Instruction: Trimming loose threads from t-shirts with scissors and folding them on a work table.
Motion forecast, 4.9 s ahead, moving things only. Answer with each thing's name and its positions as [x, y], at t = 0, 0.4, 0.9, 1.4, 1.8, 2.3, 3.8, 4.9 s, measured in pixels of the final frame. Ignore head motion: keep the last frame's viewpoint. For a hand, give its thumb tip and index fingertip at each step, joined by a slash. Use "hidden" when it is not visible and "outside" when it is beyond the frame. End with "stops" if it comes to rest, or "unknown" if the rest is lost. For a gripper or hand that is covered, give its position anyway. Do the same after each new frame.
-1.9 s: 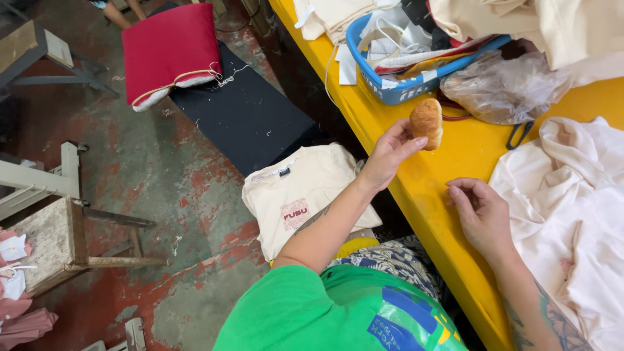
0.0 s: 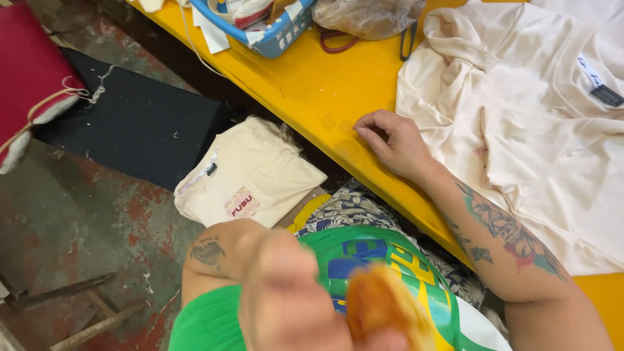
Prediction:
bread roll: [388, 310] [277, 65] [327, 12] outside stops
black thread snips: [408, 42] [408, 42] [408, 42] [408, 42] [408, 42] hidden [540, 160] [566, 181]
cream FUBU t-shirt: [522, 137] [522, 137] [522, 137] [522, 137] [522, 137] [540, 141] [541, 130] [549, 132]
left hand: [379, 298]/[318, 303] [286, 68]/[282, 58] outside [346, 203]/[341, 201] [390, 210]/[374, 213] [424, 47]/[413, 34] [547, 184]/[579, 141] [554, 181]/[591, 171]
right hand: [360, 130]/[357, 128] [363, 128]/[359, 127] [365, 133]/[368, 136] [358, 155]/[359, 151] [475, 165]/[529, 129] [552, 175]/[542, 180] [612, 202]/[610, 197] [605, 202]/[604, 192]

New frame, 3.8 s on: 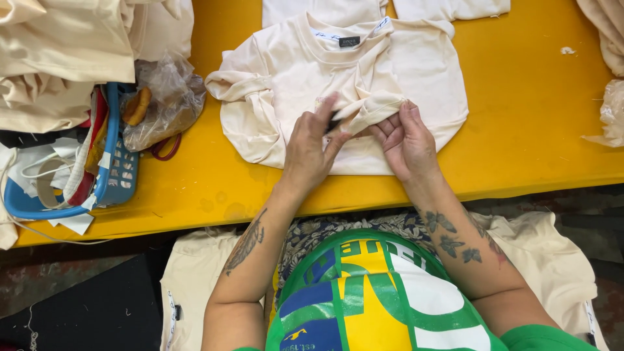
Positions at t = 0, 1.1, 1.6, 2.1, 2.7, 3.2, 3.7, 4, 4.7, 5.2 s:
black thread snips: [331, 123] [360, 120] [347, 123] [196, 108] [236, 99] [253, 107] [214, 141] [235, 109] [251, 112] [240, 114]
cream FUBU t-shirt: [341, 93] [340, 93] [339, 93] [351, 101] [368, 94] [385, 91] [367, 95] [374, 93] [370, 92] [375, 93]
left hand: [349, 133]/[333, 97] [353, 126]/[361, 105] [340, 128]/[344, 106] [204, 101]/[209, 93] [249, 97]/[238, 80] [264, 104]/[262, 99] [235, 132]/[233, 121] [250, 106]/[243, 88] [255, 121]/[258, 103] [255, 122]/[251, 100]

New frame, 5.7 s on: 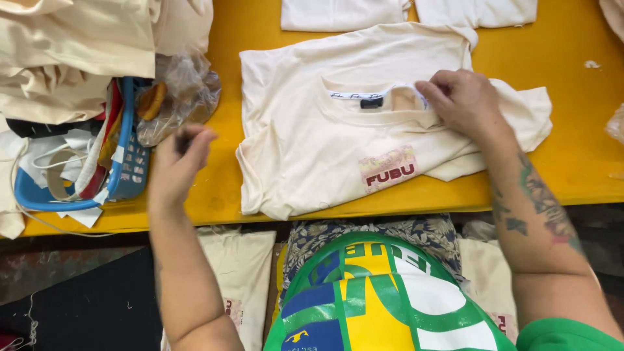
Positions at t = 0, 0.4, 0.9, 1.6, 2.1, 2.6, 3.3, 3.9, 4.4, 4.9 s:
black thread snips: [183, 142] [340, 102] [310, 104] [235, 77] hidden hidden [226, 126] [219, 132] [231, 124] [229, 121]
cream FUBU t-shirt: [375, 122] [378, 127] [375, 126] [367, 130] [387, 79] [397, 63] [385, 84] [385, 71] [390, 58] [383, 60]
left hand: [212, 135]/[218, 140] [342, 104]/[342, 80] [318, 115]/[315, 109] [247, 73]/[244, 63] [228, 16]/[226, 15] [212, 102]/[217, 87] [250, 125]/[243, 127] [231, 115]/[224, 108] [235, 107]/[232, 99] [234, 102]/[231, 93]
right hand: [417, 86]/[426, 92] [442, 116]/[447, 89] [459, 143]/[460, 113] [398, 155]/[385, 141] [527, 12]/[522, 7] [549, 109]/[543, 108] [519, 131]/[519, 128] [540, 98]/[552, 86] [550, 68]/[542, 66] [514, 53]/[523, 40]

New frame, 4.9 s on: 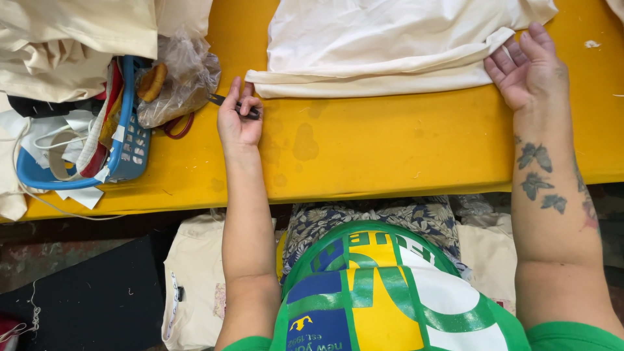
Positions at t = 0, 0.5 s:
left hand: [239, 87]/[236, 78] [231, 88]/[227, 89]
right hand: [523, 35]/[533, 22] [550, 25]/[543, 16]

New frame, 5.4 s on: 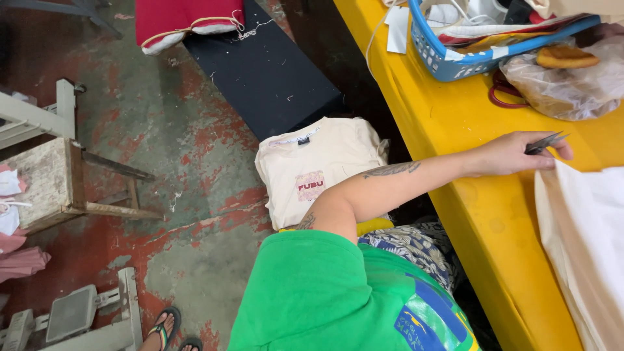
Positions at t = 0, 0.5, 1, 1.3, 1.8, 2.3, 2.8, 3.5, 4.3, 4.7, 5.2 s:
black thread snips: [544, 144] [537, 141] [539, 151] [550, 155] [569, 185] outside outside outside outside outside [597, 175]
cream FUBU t-shirt: [590, 249] outside outside outside outside outside outside outside outside outside outside
left hand: [554, 163]/[571, 156] [578, 134]/[574, 132] [567, 128]/[568, 122] [582, 136]/[587, 132] [592, 208]/[590, 190] outside outside outside outside outside [602, 204]/[620, 169]

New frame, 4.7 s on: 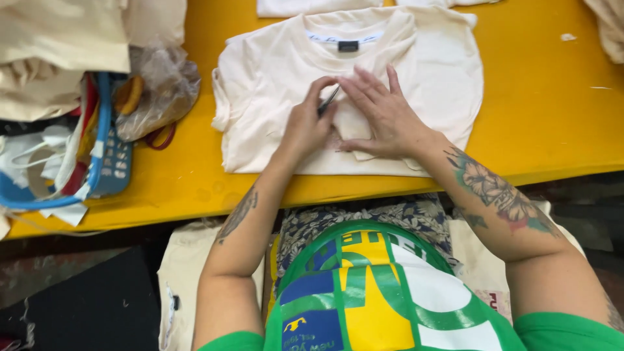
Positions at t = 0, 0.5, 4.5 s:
black thread snips: [327, 101] [216, 120] [204, 116]
cream FUBU t-shirt: [346, 98] [356, 97] [306, 112]
left hand: [334, 105]/[335, 80] [241, 124]/[215, 105] [216, 116]/[202, 102]
right hand: [338, 147]/[336, 78] [308, 98]/[299, 49] [285, 110]/[284, 76]

